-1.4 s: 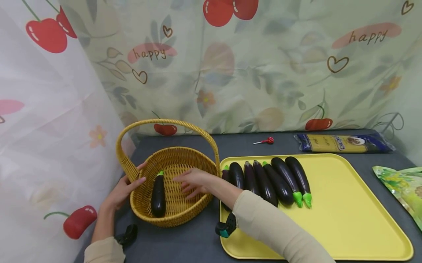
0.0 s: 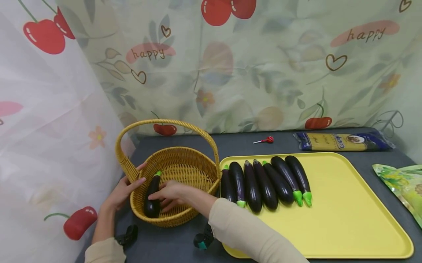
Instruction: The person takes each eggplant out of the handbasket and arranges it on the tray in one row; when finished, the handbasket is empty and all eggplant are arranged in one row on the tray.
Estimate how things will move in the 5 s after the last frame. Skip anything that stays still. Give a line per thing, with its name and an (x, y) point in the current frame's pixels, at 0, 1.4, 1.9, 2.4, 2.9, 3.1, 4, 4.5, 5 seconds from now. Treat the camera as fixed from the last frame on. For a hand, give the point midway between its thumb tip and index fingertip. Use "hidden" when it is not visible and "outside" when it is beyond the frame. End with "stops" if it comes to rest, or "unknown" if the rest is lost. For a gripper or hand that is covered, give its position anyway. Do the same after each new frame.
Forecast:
dark purple eggplant with green stem: (152, 197) (160, 188) (170, 177) (187, 183) (217, 195) (232, 194) (304, 173) (317, 175) (315, 178)
right hand: (154, 193) (161, 182) (173, 170) (190, 174) (218, 185) (233, 185) (306, 166) (318, 168) (314, 170)

